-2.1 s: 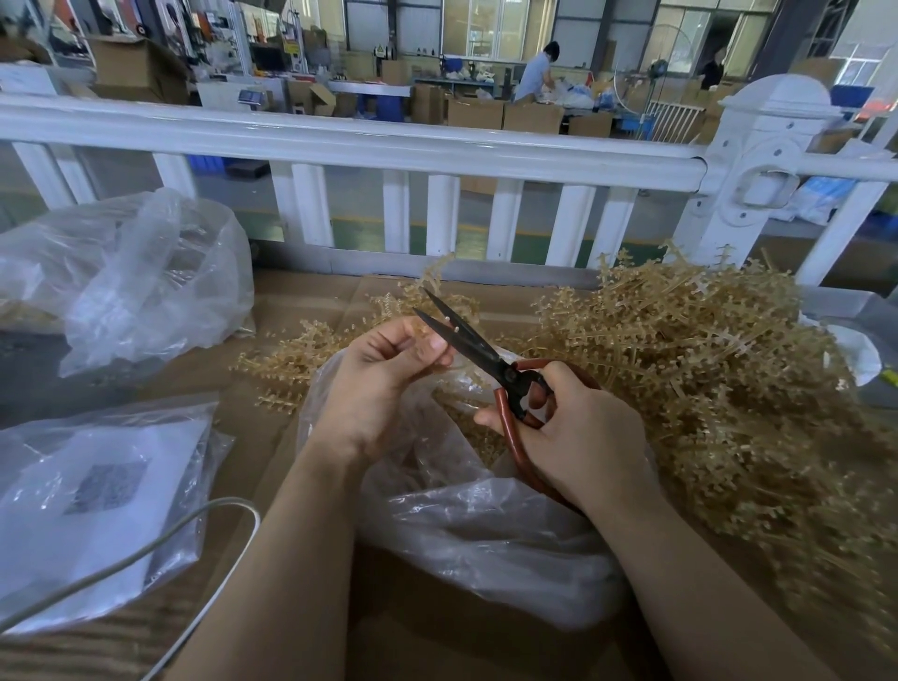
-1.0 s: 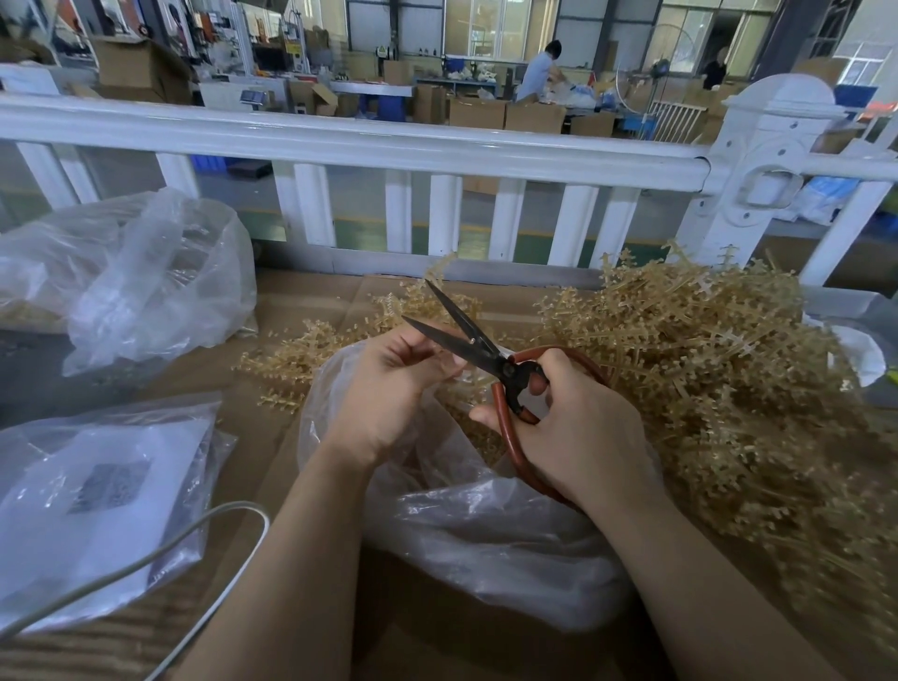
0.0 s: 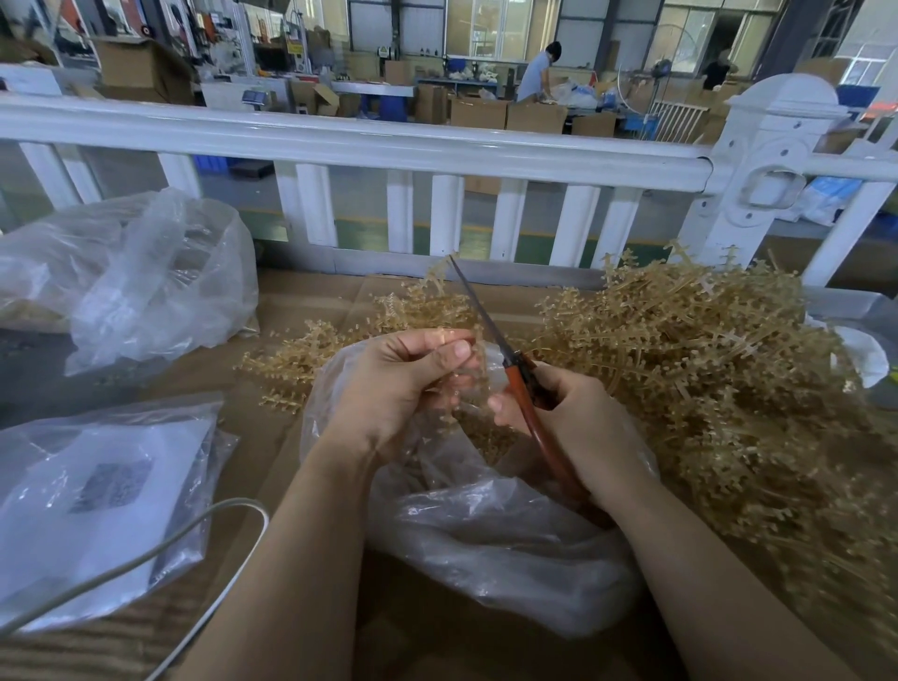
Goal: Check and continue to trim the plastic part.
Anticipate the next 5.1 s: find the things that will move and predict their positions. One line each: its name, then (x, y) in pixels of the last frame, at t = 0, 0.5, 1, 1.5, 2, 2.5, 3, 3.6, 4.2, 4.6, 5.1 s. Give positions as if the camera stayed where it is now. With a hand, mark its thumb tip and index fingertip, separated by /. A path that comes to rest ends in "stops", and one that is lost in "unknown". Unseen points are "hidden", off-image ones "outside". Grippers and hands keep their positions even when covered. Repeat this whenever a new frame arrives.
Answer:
red-handled scissors: (515, 365) (519, 354) (546, 342) (540, 344) (509, 369) (508, 373) stops
tan plastic sprig: (466, 368) (481, 364) (498, 352) (472, 326) (449, 317) (433, 313) (436, 314) (439, 317) (451, 345) stops
left hand: (468, 349)/(478, 341) (476, 342)/(489, 348) (490, 414)/(492, 390) (462, 357)/(474, 336) (451, 343)/(453, 319) (447, 351)/(455, 339) (448, 351)/(450, 340) (451, 349)/(448, 338) (454, 366)/(460, 348) (454, 371)/(458, 349) (457, 361)/(457, 349)
right hand: (486, 399)/(500, 393) (492, 393)/(500, 389) (508, 368)/(514, 375) (504, 366)/(514, 381) (473, 404)/(513, 385) (474, 408)/(525, 389) (474, 411)/(516, 395) (474, 411)/(510, 392) (482, 406)/(531, 390) (478, 403)/(532, 393) (478, 413)/(525, 401)

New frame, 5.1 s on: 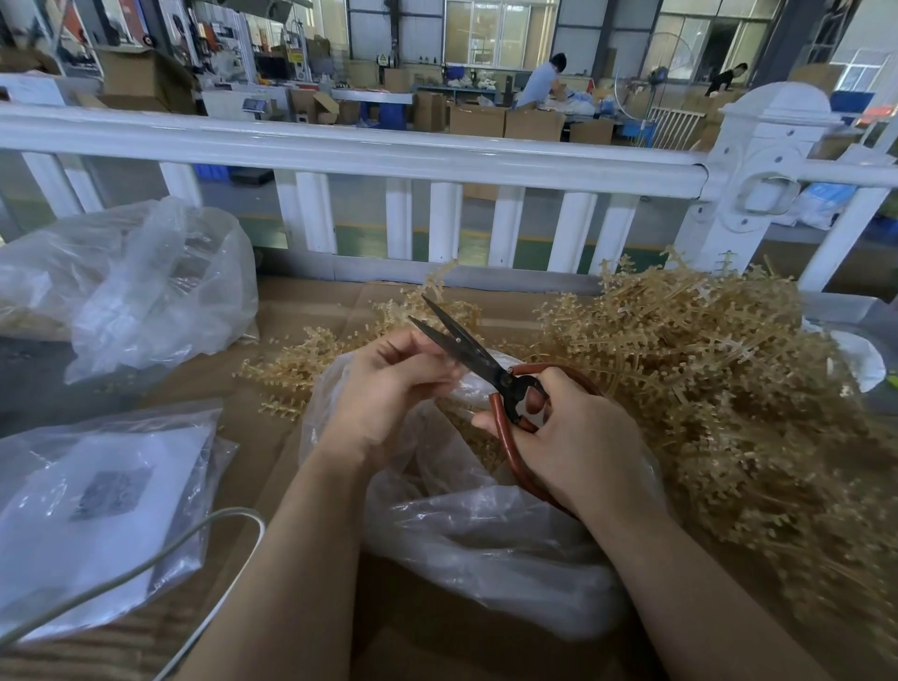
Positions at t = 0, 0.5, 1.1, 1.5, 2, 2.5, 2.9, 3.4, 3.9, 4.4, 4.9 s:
tan plastic sprig: (452, 354) (438, 328) (439, 329) (445, 336) (451, 339) (435, 335) (448, 346) (464, 371) (461, 369) (461, 365) (456, 361)
left hand: (456, 366)/(455, 354) (438, 342)/(444, 347) (445, 359)/(448, 363) (449, 357)/(455, 362) (449, 349)/(455, 354) (421, 330)/(430, 328) (437, 339)/(444, 347) (455, 358)/(465, 366) (450, 352)/(461, 359) (453, 345)/(461, 361) (450, 352)/(463, 354)
right hand: (477, 418)/(523, 406) (481, 411)/(528, 407) (481, 406)/(542, 400) (481, 404)/(547, 408) (481, 402)/(553, 413) (481, 406)/(543, 413) (482, 402)/(535, 403) (469, 406)/(514, 389) (480, 406)/(530, 397) (484, 406)/(534, 393) (478, 410)/(537, 403)

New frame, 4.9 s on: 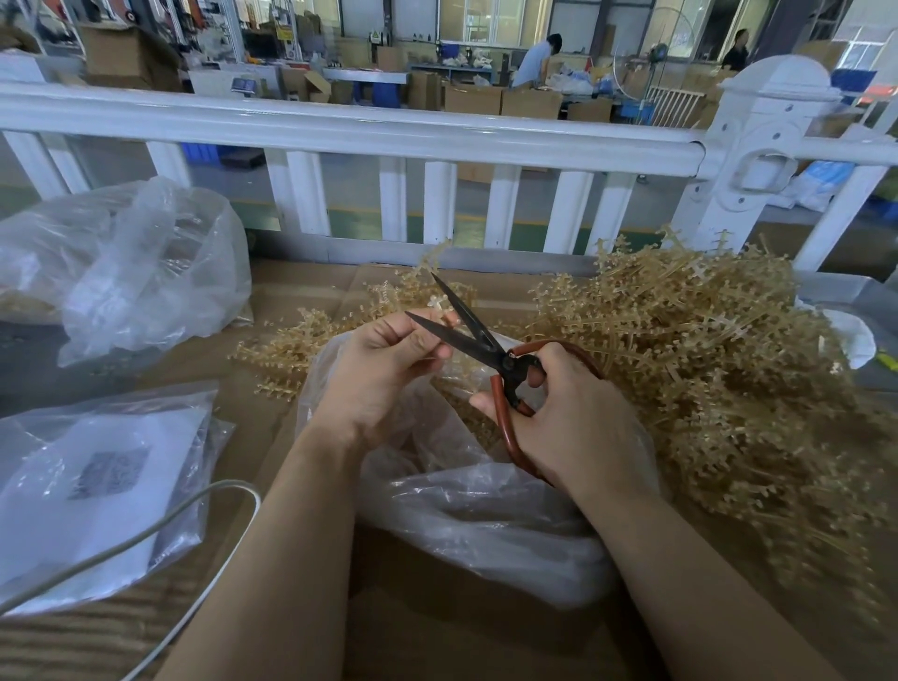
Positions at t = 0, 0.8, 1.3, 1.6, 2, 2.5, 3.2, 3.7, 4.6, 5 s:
red-handled scissors: (507, 365) (510, 361) (511, 360) (511, 361) (510, 362) (512, 358) (512, 359) (509, 358) (539, 339) (536, 342)
tan plastic sprig: (452, 340) (462, 348) (464, 348) (463, 349) (455, 341) (458, 348) (470, 354) (467, 354) (439, 346) (428, 355)
left hand: (445, 331)/(459, 334) (457, 328)/(474, 330) (457, 327)/(473, 327) (455, 330)/(469, 330) (442, 320)/(451, 316) (453, 326)/(464, 325) (461, 339)/(466, 337) (458, 336)/(464, 334) (396, 320)/(402, 316) (393, 325)/(395, 315)
right hand: (473, 389)/(533, 382) (477, 387)/(531, 387) (482, 392)/(528, 385) (484, 392)/(526, 382) (483, 390)/(524, 384) (479, 386)/(541, 393) (479, 391)/(528, 380) (479, 390)/(531, 387) (509, 365)/(519, 374) (505, 366)/(519, 378)

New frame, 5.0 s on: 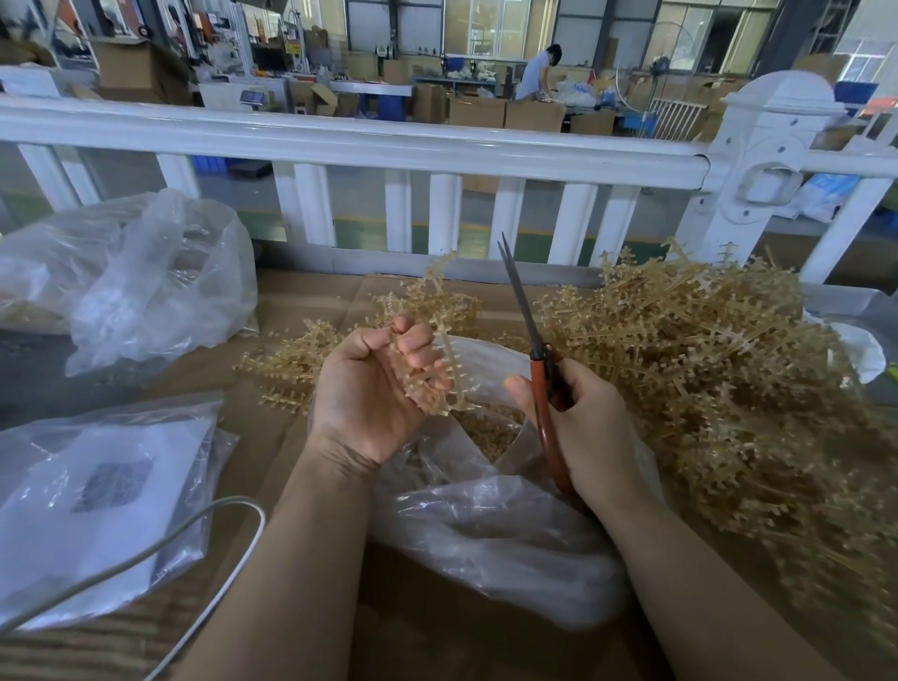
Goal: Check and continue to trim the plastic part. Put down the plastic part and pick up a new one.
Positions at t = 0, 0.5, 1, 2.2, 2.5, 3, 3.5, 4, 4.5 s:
red-handled scissors: (540, 355) (536, 357) (536, 359) (535, 359) (536, 357) (533, 355) (590, 324) (598, 323) (581, 328)
tan plastic sprig: (432, 368) (425, 372) (444, 310) hidden hidden hidden hidden hidden hidden
tan plastic sprig: hidden hidden hidden hidden (289, 351) (440, 224) (495, 323) (526, 362) (521, 354)
left hand: (397, 337)/(400, 328) (402, 333)/(404, 324) (408, 301)/(409, 291) (346, 355)/(329, 348) (353, 358)/(303, 335) (404, 284)/(449, 277) (514, 345)/(503, 286) (514, 338)/(490, 327) (521, 353)/(512, 338)
right hand: (509, 380)/(523, 391) (506, 383)/(520, 391) (506, 384)/(520, 391) (497, 380)/(520, 393) (502, 381)/(524, 394) (496, 376)/(522, 396) (566, 330)/(534, 353) (534, 354)/(532, 351) (530, 363)/(518, 358)

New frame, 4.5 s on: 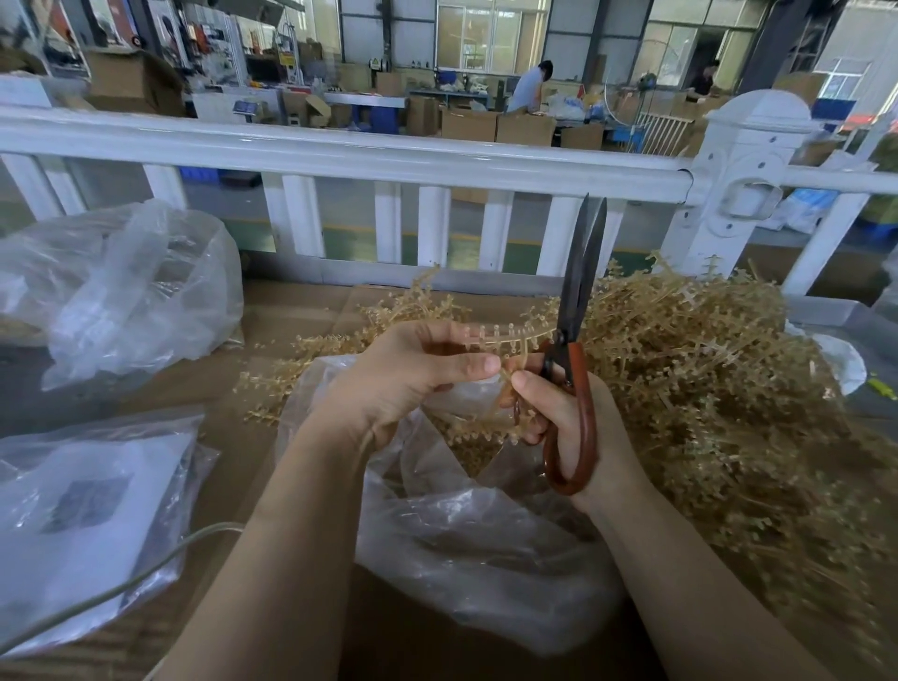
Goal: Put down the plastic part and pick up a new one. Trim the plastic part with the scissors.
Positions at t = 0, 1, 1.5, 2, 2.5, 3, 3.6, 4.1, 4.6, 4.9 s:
red-handled scissors: (565, 341) (571, 330) (555, 334) (545, 337) (543, 338) (536, 340) (503, 383) (494, 397) stops
tan plastic sprig: (505, 368) (515, 333) (496, 351) (474, 357) (471, 363) (466, 365) (414, 375) (410, 385) stops
left hand: (504, 368)/(496, 352) (487, 347)/(488, 360) (510, 372)/(492, 363) (497, 362)/(483, 390) (488, 400)/(484, 401) (495, 390)/(485, 395) (450, 374)/(452, 379) (440, 378)/(441, 379) (447, 383)/(451, 374) (442, 380)/(449, 375)
right hand: (515, 377)/(503, 371) (510, 358)/(518, 364) (503, 365)/(508, 356) (496, 374)/(502, 370) (494, 377)/(504, 374) (494, 373)/(503, 375) (468, 416)/(504, 396) (463, 435)/(501, 408) (469, 430)/(498, 395) (472, 429)/(499, 387)

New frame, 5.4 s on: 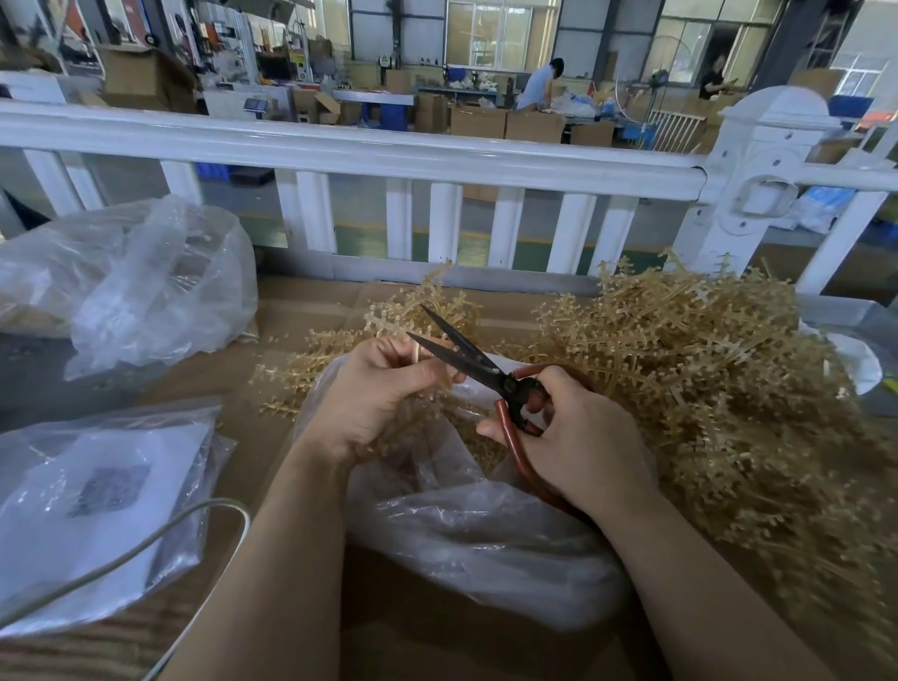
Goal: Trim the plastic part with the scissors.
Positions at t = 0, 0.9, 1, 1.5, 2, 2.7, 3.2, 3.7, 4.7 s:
tan plastic sprig: (422, 379) (434, 378) (434, 379) (433, 379) (435, 382) (442, 382) (444, 383) stops
left hand: (458, 375)/(459, 370) (453, 361)/(469, 368) (452, 361)/(468, 368) (454, 363)/(470, 360) (454, 363)/(467, 361) (451, 362)/(456, 365) (453, 365)/(464, 366) (459, 370)/(473, 371) (451, 362)/(460, 352)

